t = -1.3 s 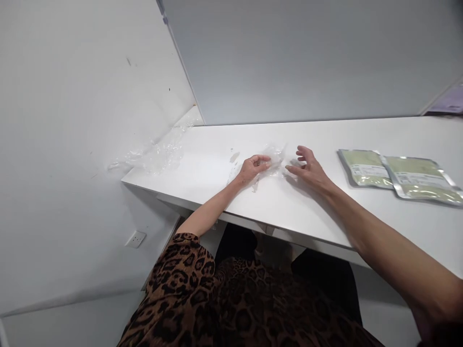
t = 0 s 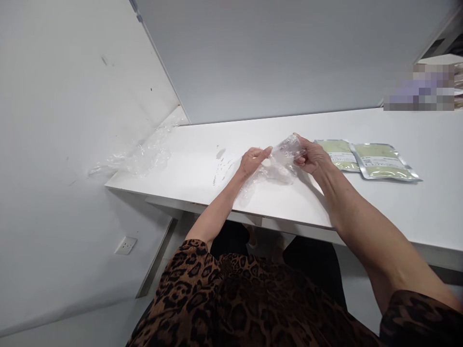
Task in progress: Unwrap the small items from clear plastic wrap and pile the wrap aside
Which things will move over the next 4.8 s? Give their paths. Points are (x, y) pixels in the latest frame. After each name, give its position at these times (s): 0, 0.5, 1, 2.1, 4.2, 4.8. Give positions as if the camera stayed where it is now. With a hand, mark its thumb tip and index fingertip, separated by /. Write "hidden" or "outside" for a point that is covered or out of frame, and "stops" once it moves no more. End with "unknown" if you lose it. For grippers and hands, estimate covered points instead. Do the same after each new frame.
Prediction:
large clear plastic wrap sheet: (276, 166) (261, 172) (273, 174) (261, 169) (309, 163) (321, 172)
left hand: (272, 148)/(269, 154) (262, 142)/(258, 145) unknown
right hand: (290, 132)/(296, 144) (277, 144)/(283, 139) (295, 133)/(301, 143) (275, 182)/(269, 173) (325, 88)/(330, 99) (382, 115)/(378, 126)

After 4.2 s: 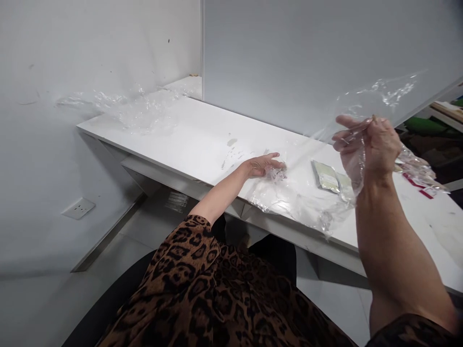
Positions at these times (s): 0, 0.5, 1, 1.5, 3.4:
large clear plastic wrap sheet: (318, 173) (320, 184) (305, 199) (321, 203) (148, 115)
left hand: (280, 154)/(277, 149) (277, 162)/(268, 143) (269, 165)/(271, 150) (274, 151)/(268, 142) (156, 125)/(144, 122)
right hand: (368, 116)/(367, 126) (382, 154)/(378, 160) (349, 188)/(349, 192) (391, 221)/(394, 220) (286, 208)/(287, 206)

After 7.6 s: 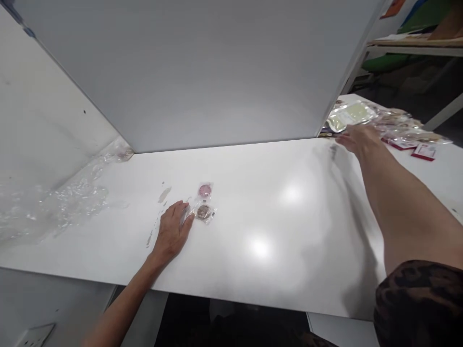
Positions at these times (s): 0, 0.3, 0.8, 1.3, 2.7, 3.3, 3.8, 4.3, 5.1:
crumpled clear plastic wrap: (51, 207) (51, 207) (51, 207) (51, 207) (51, 207) (51, 207) (51, 207) (51, 207) (208, 216)
large clear plastic wrap sheet: (33, 207) (33, 207) (33, 207) (33, 207) (33, 207) (33, 207) (33, 207) (33, 207) (208, 216)
pink round item in clear packet: (205, 191) (205, 191) (207, 193) (202, 211) hidden hidden hidden hidden hidden
left hand: (190, 216)/(190, 206) (191, 215)/(192, 205) (201, 216)/(199, 201) (190, 216)/(200, 202) (189, 217)/(193, 208) (188, 216)/(195, 208) (188, 221)/(191, 205) (90, 213)/(45, 211) (175, 258)/(178, 235)

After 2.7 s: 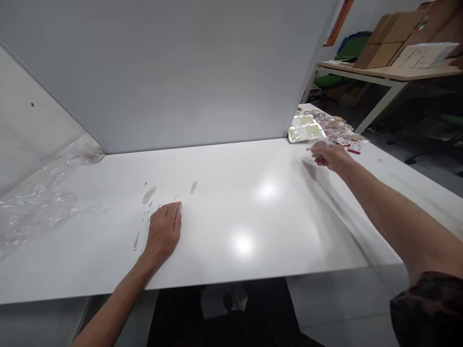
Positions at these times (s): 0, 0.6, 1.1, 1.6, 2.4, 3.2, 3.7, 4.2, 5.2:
crumpled clear plastic wrap: (33, 207) (33, 207) (33, 207) (33, 207) (196, 213) (218, 194) (213, 203) (182, 206) (180, 218)
large clear plastic wrap sheet: (22, 212) (22, 212) (22, 212) (22, 212) (196, 213) (218, 194) (213, 203) (182, 206) (181, 217)
left hand: (178, 215)/(181, 206) (177, 213)/(183, 206) (177, 218)/(179, 203) (50, 224)/outside (169, 253)/(169, 232) (178, 223)/(200, 219) (161, 225)/(205, 221) (156, 256)/(160, 227) (149, 288)/(147, 242)
right hand: (309, 151)/(313, 150) (299, 146)/(303, 144) (233, 231)/(233, 226) (196, 260)/(197, 253) (171, 286)/(186, 209) unknown

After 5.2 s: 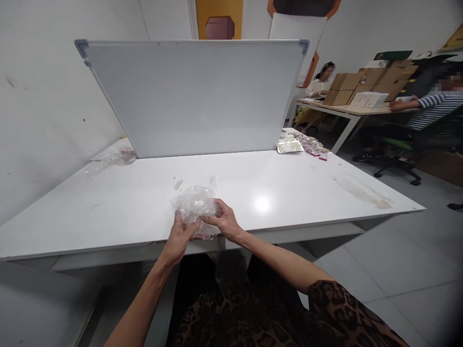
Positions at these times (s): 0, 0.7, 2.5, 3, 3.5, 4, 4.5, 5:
crumpled clear plastic wrap: (197, 207) (117, 219) hidden hidden hidden hidden hidden hidden
large clear plastic wrap sheet: (197, 207) (117, 219) hidden hidden hidden hidden hidden hidden
clear plastic wrap around red packets: (124, 156) (124, 156) (128, 162) (163, 180) (223, 189) (228, 182) (228, 176) (225, 174)
left hand: (200, 220)/(190, 203) (118, 226)/(103, 228) (132, 166)/(132, 164) (167, 189)/(166, 183) (228, 198)/(224, 189) (229, 176)/(227, 172) (228, 168)/(224, 163) (221, 167)/(215, 168)
right hand: (201, 218)/(205, 202) (190, 229)/(185, 213) unknown

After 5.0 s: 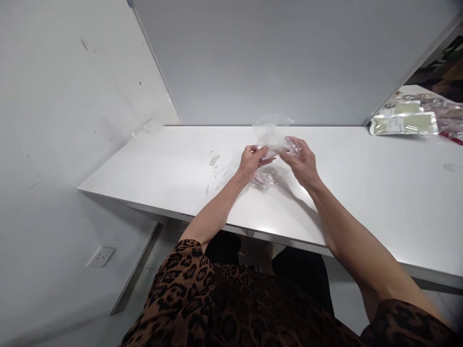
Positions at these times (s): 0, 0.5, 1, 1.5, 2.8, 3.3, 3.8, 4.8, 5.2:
clear plastic wrap around red packets: (272, 154) (268, 150) (272, 147) (250, 161) (267, 166) (273, 160) (265, 166) (259, 171) (262, 173)
small red and white packet: hidden (271, 152) (273, 151) (261, 149) (280, 153) (289, 167) (288, 171) hidden hidden
left hand: (269, 144)/(260, 145) (268, 147)/(264, 144) (258, 140)/(266, 142) (238, 140)/(262, 138) (263, 147)/(268, 146) (264, 130)/(274, 127) (237, 138)/(239, 140) (225, 154)/(226, 157) (210, 157)/(210, 159)
right hand: (279, 151)/(287, 141) (332, 135)/(322, 137) (289, 150)/(288, 154) (278, 188)/(267, 194) (289, 144)/(281, 147) (285, 150)/(286, 150) (281, 157)/(288, 148) (293, 174)/(294, 159) (315, 164)/(324, 153)

